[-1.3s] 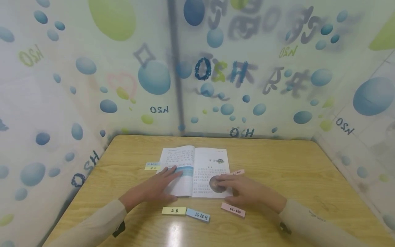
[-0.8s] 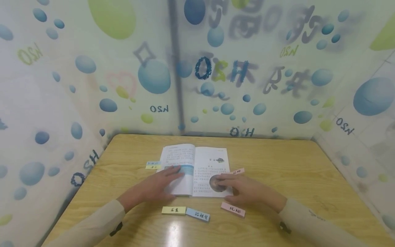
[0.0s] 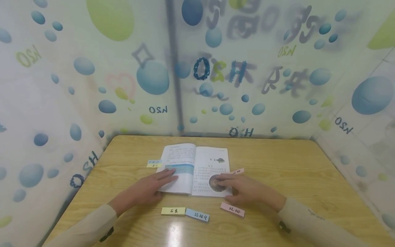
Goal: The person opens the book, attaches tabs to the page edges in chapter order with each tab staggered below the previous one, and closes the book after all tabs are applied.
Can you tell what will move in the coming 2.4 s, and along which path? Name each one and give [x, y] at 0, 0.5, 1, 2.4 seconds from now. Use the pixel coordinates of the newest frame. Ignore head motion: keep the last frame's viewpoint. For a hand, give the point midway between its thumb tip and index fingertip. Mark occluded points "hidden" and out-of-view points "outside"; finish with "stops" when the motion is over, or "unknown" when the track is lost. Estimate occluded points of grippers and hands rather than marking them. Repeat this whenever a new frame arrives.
green paperback book with tabs: [194, 170] [194, 169] [203, 170] [212, 172]
left hand: [166, 185] [169, 178] [188, 171] [213, 179]
right hand: [216, 191] [218, 191] [236, 179] [244, 172]

